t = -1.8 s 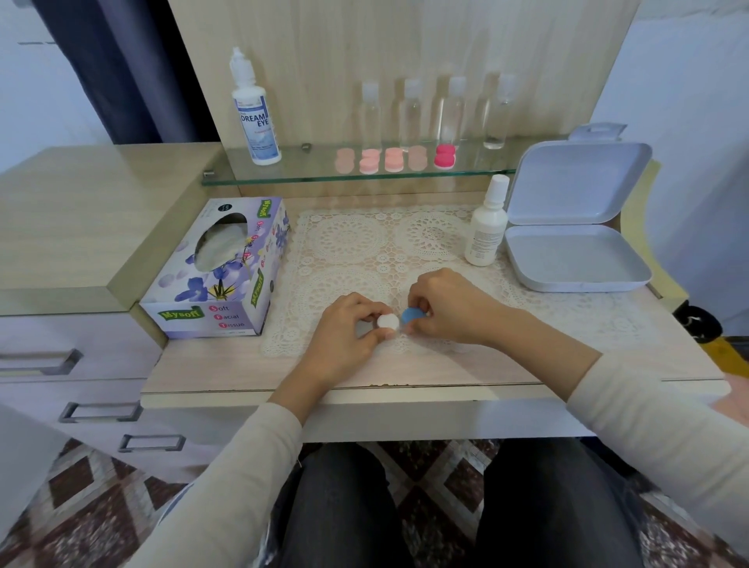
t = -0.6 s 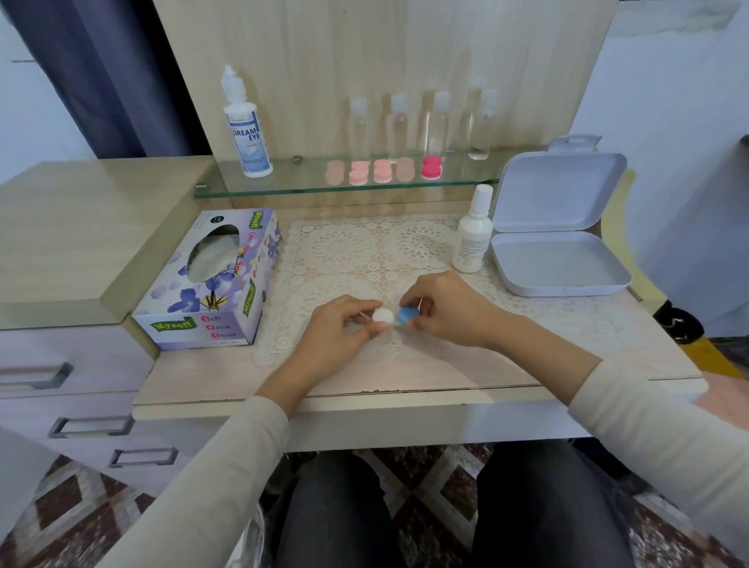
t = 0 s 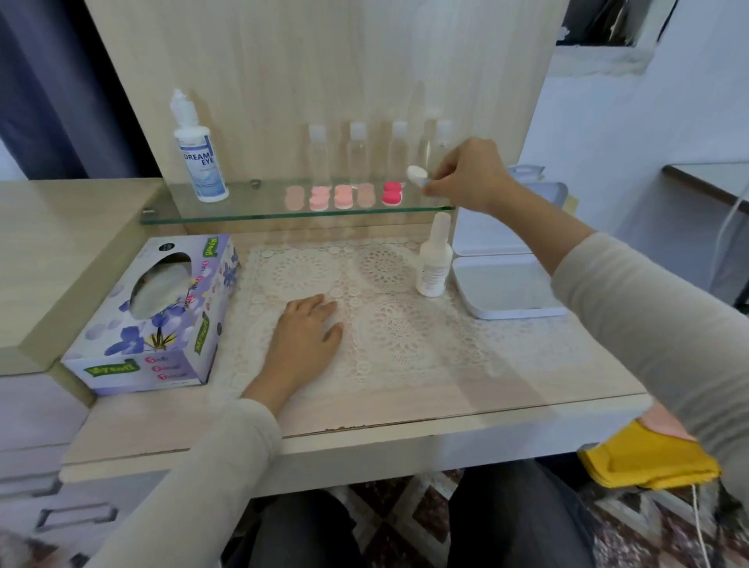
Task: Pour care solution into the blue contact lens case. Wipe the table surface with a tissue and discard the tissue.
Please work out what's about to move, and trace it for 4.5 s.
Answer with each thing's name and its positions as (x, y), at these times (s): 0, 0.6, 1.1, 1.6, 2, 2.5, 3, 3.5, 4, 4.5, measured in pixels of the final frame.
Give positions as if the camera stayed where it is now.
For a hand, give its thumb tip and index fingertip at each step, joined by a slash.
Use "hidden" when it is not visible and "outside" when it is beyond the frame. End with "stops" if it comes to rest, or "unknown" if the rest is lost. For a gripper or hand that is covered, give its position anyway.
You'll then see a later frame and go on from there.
small white solution bottle: (434, 260) (434, 260) (434, 260) (434, 260) (434, 260) (433, 258) (412, 252) (279, 160) (242, 158) (242, 160)
left hand: (338, 320)/(332, 296) (340, 317)/(334, 294) (339, 315)/(334, 292) (330, 321)/(329, 299) (316, 330)/(315, 307) (299, 338)/(297, 317) (280, 302)/(283, 297) (218, 280)/(209, 254) stops
right hand: (427, 188)/(443, 189) (423, 183)/(432, 177) (409, 181)/(430, 173) (366, 223)/(381, 229) (351, 296)/(359, 280) (417, 269)/(453, 247) (392, 253)/(414, 244) (260, 165)/(284, 143) (224, 162)/(247, 138) (231, 163)/(262, 139)

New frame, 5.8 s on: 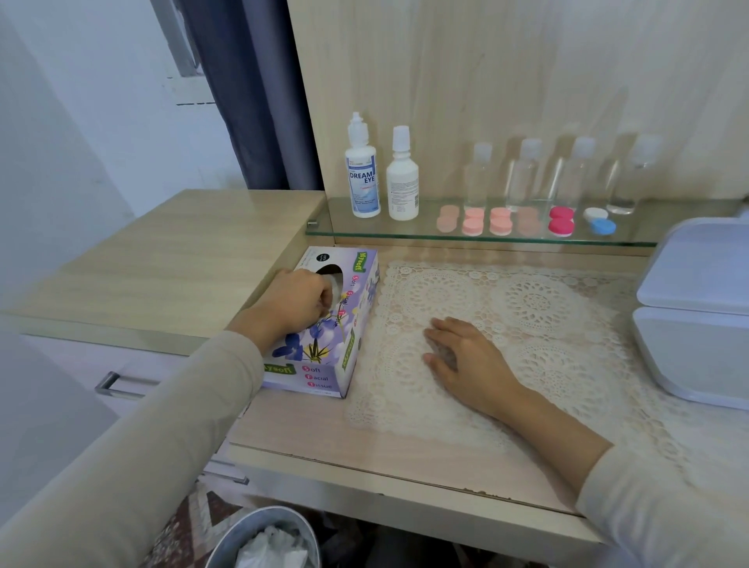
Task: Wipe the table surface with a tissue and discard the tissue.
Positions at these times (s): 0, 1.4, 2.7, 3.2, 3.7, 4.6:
white tissue: (331, 288) (401, 281) (504, 410) (502, 371) (510, 378) (530, 397)
left hand: (323, 298)/(330, 301) (379, 237)/(394, 231) (485, 398)/(482, 392) (490, 360)/(481, 370) (498, 380)/(502, 373) (491, 386)/(500, 356)
right hand: (422, 352)/(422, 322) (445, 272)/(439, 276) (534, 404)/(557, 403) (509, 402)/(508, 385) (518, 399)/(509, 389) (542, 387)/(528, 378)

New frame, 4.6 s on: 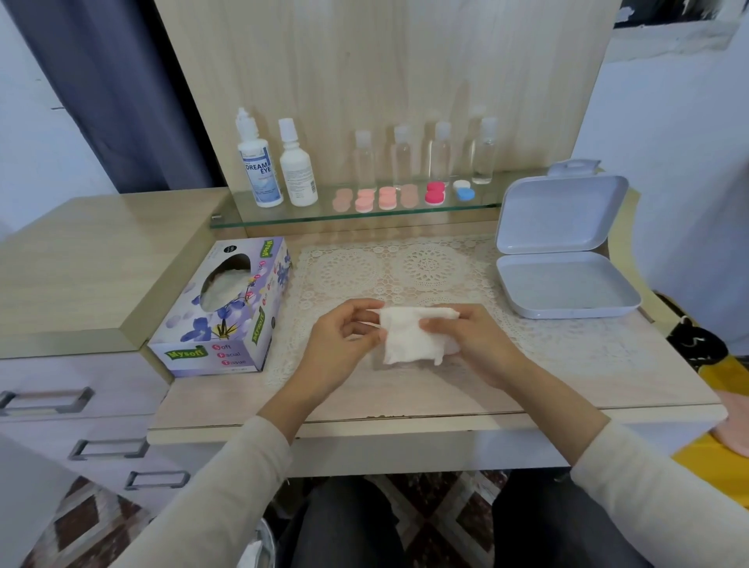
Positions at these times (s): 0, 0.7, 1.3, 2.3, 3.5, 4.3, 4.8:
white tissue: (413, 334) (399, 315) (417, 355) (414, 375) (357, 381) outside outside
left hand: (383, 331)/(385, 304) (322, 335)/(320, 306) (321, 336)/(320, 309) (320, 335)/(320, 310) (307, 343)/(320, 326) outside outside
right hand: (423, 324)/(411, 320) (383, 339)/(393, 302) (417, 394)/(408, 343) (427, 403)/(409, 358) (380, 377)/(349, 370) (230, 564)/(230, 559) (210, 543)/(229, 542)

